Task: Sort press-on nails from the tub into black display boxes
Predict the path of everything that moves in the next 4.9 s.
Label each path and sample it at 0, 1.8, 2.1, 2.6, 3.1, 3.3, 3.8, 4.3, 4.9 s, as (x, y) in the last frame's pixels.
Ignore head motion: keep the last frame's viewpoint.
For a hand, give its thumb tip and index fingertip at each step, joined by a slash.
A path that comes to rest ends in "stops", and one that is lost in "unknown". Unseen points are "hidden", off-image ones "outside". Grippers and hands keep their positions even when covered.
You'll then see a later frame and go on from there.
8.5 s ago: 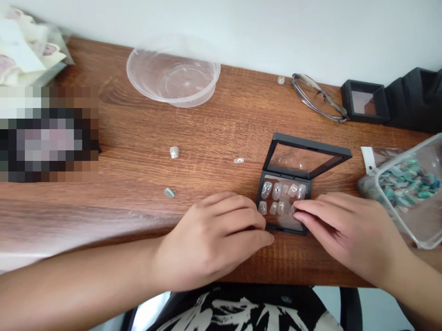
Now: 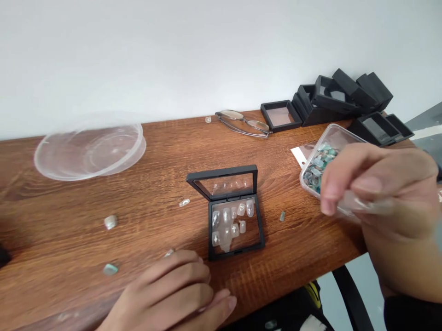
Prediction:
wide translucent decorated press-on nail: hidden hidden hidden (222, 308) (223, 307) (225, 303) (226, 301) (225, 310) (257, 218)

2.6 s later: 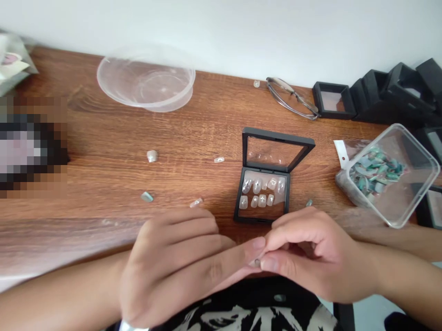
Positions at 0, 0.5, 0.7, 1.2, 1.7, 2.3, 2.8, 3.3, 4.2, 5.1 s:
black hinged display box with clear windows: (268, 180) (268, 180) (268, 180) (268, 180) (268, 180) (268, 180) (268, 180) (268, 180) (260, 193) (258, 196)
wide translucent decorated press-on nail: (256, 263) (255, 263) (256, 260) (256, 259) (257, 266) (298, 195) (280, 200) stops
left hand: (249, 265)/(263, 247) (254, 275)/(264, 247) (253, 269)/(260, 253) (254, 265)/(258, 246) (242, 276)/(254, 263) (255, 242)/(258, 230) (248, 234)/(253, 226) (247, 222)/(251, 199) (260, 235)/(233, 145) (246, 223)/(250, 185)
right hand: (258, 262)/(264, 284) (257, 259)/(266, 281) (258, 253)/(268, 276) (259, 253)/(262, 270) (242, 296)/(259, 274) (297, 202)/(294, 193) (284, 204)/(285, 197) (288, 203)/(290, 200) (307, 173)/(293, 157) (284, 223)/(279, 224)

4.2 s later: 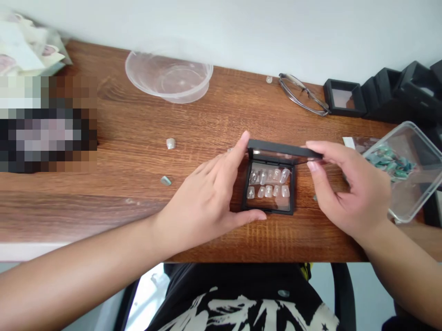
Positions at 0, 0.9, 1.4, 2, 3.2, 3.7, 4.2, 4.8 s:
black hinged display box with clear windows: (272, 179) (268, 187) (270, 182) (276, 181) (276, 207) (278, 202) (276, 197) (271, 215)
left hand: (269, 221)/(250, 133) (256, 210)/(260, 175) (257, 210)/(270, 178) (257, 206)/(262, 198) (263, 224)/(266, 201) (263, 222)/(271, 189) (270, 219)/(274, 213) (253, 210)/(265, 209)
right hand: (317, 164)/(305, 147) (292, 211)/(287, 213) (294, 205)/(288, 208) (296, 210)/(289, 208) (294, 213)/(287, 199) (293, 200)/(290, 192) (308, 191)/(297, 184) (293, 206)/(283, 206)

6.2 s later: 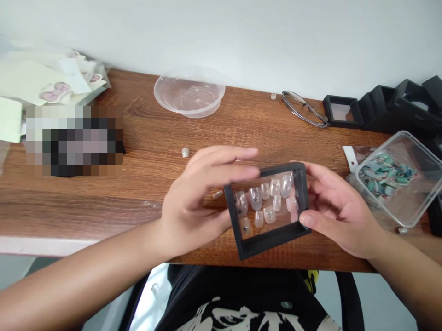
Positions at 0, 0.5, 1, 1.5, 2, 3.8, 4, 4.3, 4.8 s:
black hinged display box with clear windows: (268, 208) (267, 196) (273, 203) (125, 148) (69, 202) (40, 199) (6, 222) stops
left hand: (248, 203)/(260, 176) (272, 213)/(278, 204) (273, 222)/(272, 201) (170, 150)/(174, 143) (56, 196)/(33, 174) (123, 185)/(115, 167) (120, 206)/(132, 175) (191, 239)/(197, 195) (227, 204)/(230, 182)
right hand: (295, 218)/(291, 168) (291, 209)/(286, 176) (283, 236)/(276, 221) (291, 205)/(283, 200) (285, 206)/(280, 198) (288, 191)/(288, 175) (286, 190)/(285, 174) (286, 188)/(285, 173) (286, 189)/(286, 171)

